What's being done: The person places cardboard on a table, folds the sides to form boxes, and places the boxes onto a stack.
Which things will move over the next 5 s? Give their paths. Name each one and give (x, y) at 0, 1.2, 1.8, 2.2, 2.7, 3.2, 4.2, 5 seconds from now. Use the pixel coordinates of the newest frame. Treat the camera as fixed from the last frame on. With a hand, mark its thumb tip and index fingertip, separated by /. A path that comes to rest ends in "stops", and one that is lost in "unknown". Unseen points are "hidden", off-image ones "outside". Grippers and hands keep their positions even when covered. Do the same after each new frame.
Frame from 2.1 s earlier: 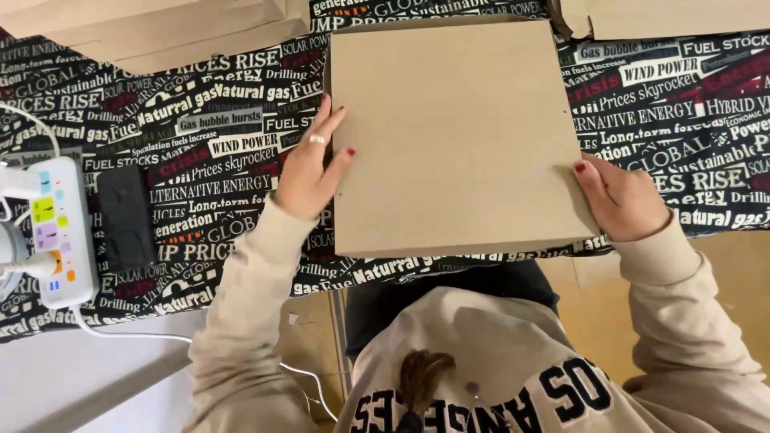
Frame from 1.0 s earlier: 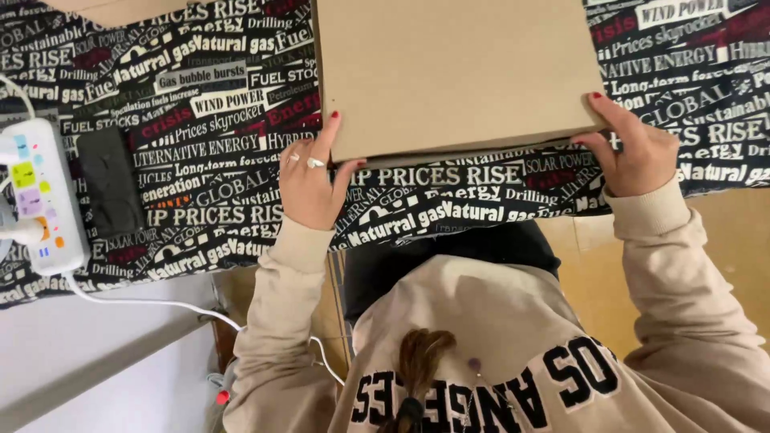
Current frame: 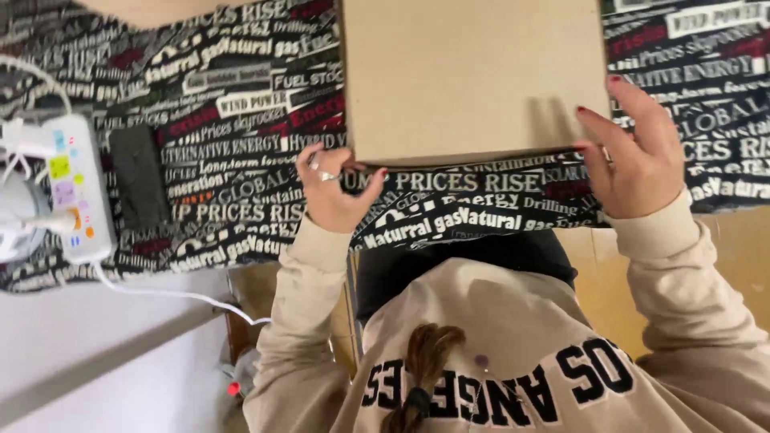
closed brown cardboard box: (475, 46) (465, 40) (489, 16) (484, 12) (458, 13) outside hidden hidden
left hand: (379, 167)/(357, 160) (345, 161)/(334, 147) (340, 161)/(346, 148) (363, 144)/(334, 118) (370, 130)/(329, 95) (222, 108)/(47, 96) outside (414, 61)/(398, 21)
right hand: (572, 136)/(569, 113) (377, 131)/(355, 144) (377, 140)/(370, 130) (548, 101)/(581, 49) (583, 118)/(601, 96) (538, 131)/(596, 93) (506, 128)/(517, 97) outside

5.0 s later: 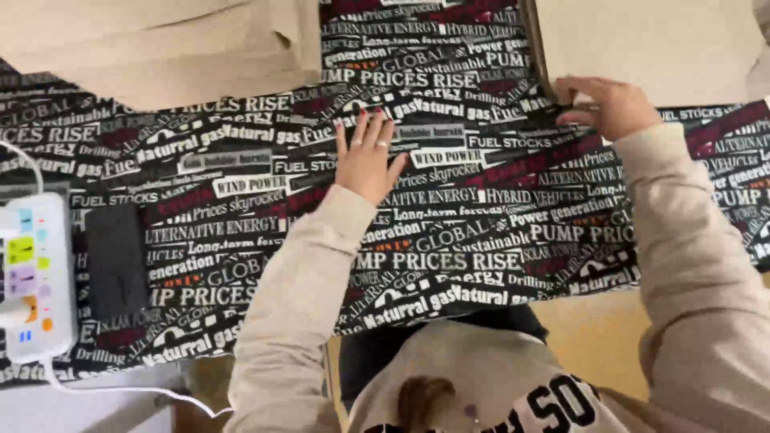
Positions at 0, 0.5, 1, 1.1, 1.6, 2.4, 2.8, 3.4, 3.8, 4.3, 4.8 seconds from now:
plain cardboard box tray: (644, 30) (638, 16) (527, 144) (496, 198) (453, 213) (467, 232) (469, 224) (467, 237) (468, 234) (477, 217) (413, 193)
left hand: (406, 155)/(391, 122) (407, 155)/(392, 122) (395, 128)/(393, 134) (393, 128)/(386, 132) (352, 143)/(336, 134) (356, 139)/(344, 132) (350, 134)/(340, 125) (350, 135)/(341, 126) (350, 136)/(343, 127) (345, 133)/(334, 107) (286, 133)/(286, 124)
right hand: (561, 118)/(560, 83) (582, 79)/(576, 77) (489, 219)/(476, 219) (440, 274)/(428, 266) (565, 140)/(567, 124) (554, 103)/(543, 104) (557, 108)/(544, 113) (536, 121)/(531, 120) (529, 137)/(524, 103) (551, 120)/(547, 114) (535, 187)/(536, 184)

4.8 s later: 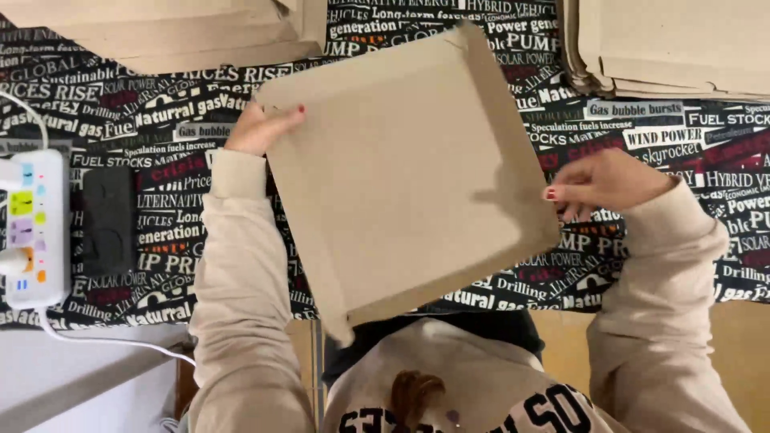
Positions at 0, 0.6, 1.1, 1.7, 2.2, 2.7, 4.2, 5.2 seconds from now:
plain cardboard box tray: (407, 178) (429, 189) (421, 185) (423, 185) (423, 189) (434, 97) (416, 193) (421, 106)
left hand: (285, 103)/(289, 93) (313, 103)/(315, 91) (307, 100)/(315, 93) (309, 100)/(315, 91) (314, 95)/(320, 88) (279, 79)/(302, 56) (311, 95)/(315, 91) (255, 80)/(289, 53)
right hand: (548, 184)/(551, 180) (509, 49)/(503, 43) (520, 49)/(509, 47) (522, 50)/(516, 44) (498, 54)/(490, 33) (570, 40)/(567, 36) (487, 62)/(473, 53) (531, 61)/(543, 61)

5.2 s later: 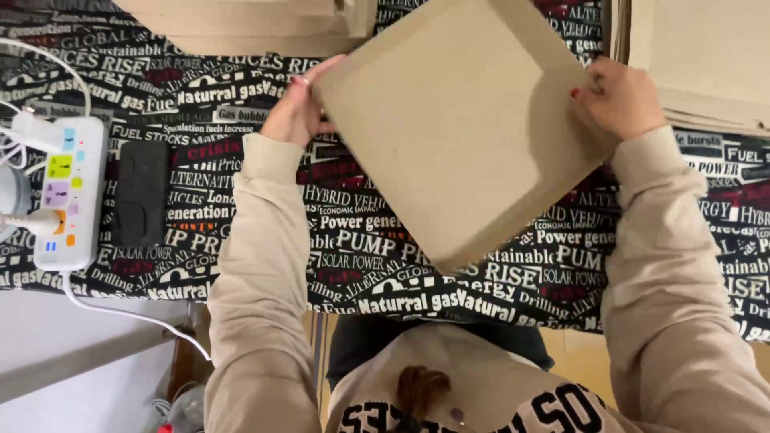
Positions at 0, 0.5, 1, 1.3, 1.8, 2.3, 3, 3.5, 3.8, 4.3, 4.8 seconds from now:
plain cardboard box tray: (463, 120) (440, 170) (448, 175) (446, 176) (443, 176) (444, 164) (426, 153) (327, 189) (331, 194) (299, 175) (288, 172)
notched cardboard box lid: (707, 48) (707, 48) (707, 48) (707, 48) (707, 48) (707, 48) (707, 48) (707, 48) (707, 48) outside outside
left hand: (309, 79)/(343, 56) (339, 98)/(336, 56) (343, 105)/(352, 54) (345, 104)/(353, 58) (338, 104)/(349, 59) (328, 75)/(333, 47) (330, 198)/(299, 128) (448, 315)/(450, 269) (448, 336)/(441, 270) (407, 280)/(421, 256) (500, 332)/(498, 262)
right hand: (575, 87)/(587, 88) (549, 109)/(561, 104) (566, 75)/(552, 70) (560, 70)/(544, 63) (553, 82)/(549, 62) (564, 79)/(550, 79) (561, 74)/(545, 78) (495, 124)/(496, 78) (623, 67)/(646, 55) (658, 62)/(656, 71) (652, 206)/(641, 202)

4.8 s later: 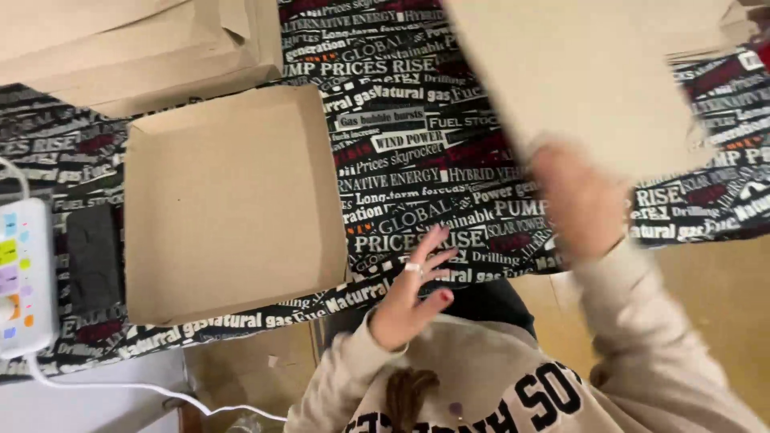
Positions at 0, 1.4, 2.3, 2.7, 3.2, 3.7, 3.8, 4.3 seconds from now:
notched cardboard box lid: (577, 72) (509, 199) (509, 190) (513, 184) (508, 193) (479, 136) (476, 120) (452, 188)
left hand: (447, 288)/(437, 229) (386, 285)/(371, 228) (386, 280)/(367, 228) (387, 279)/(371, 226) (383, 280)/(369, 229) (409, 290)/(377, 225) (418, 287)/(381, 223) (374, 304)/(354, 251)
right hand: (554, 143)/(545, 143) (566, 106)/(555, 100) (562, 92)/(564, 92) (565, 89)/(550, 83) (562, 94)/(555, 79) (627, 116)/(622, 112) (625, 149)/(622, 142) (594, 222)/(591, 209)

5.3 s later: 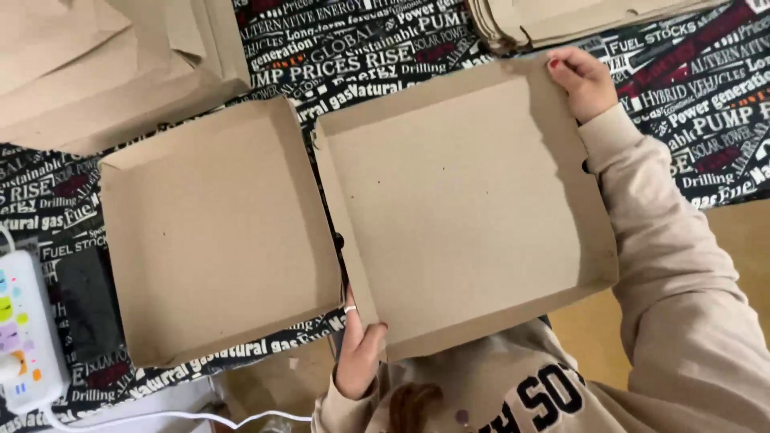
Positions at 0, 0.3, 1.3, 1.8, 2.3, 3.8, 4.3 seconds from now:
notched cardboard box lid: (463, 204) (465, 211) (468, 211) (468, 211) (468, 211) (461, 184) (468, 196)
left hand: (380, 322)/(355, 274) (384, 315)/(357, 273) (384, 313)/(359, 271) (384, 314)/(359, 272) (385, 312)/(359, 269) (388, 292)/(367, 253) (398, 301)/(372, 263)
right hand: (549, 65)/(543, 62) (535, 75)/(523, 68) (538, 77)/(526, 69) (539, 78)/(529, 69) (540, 74)/(528, 72) (530, 70)/(529, 41) (536, 84)/(535, 56)

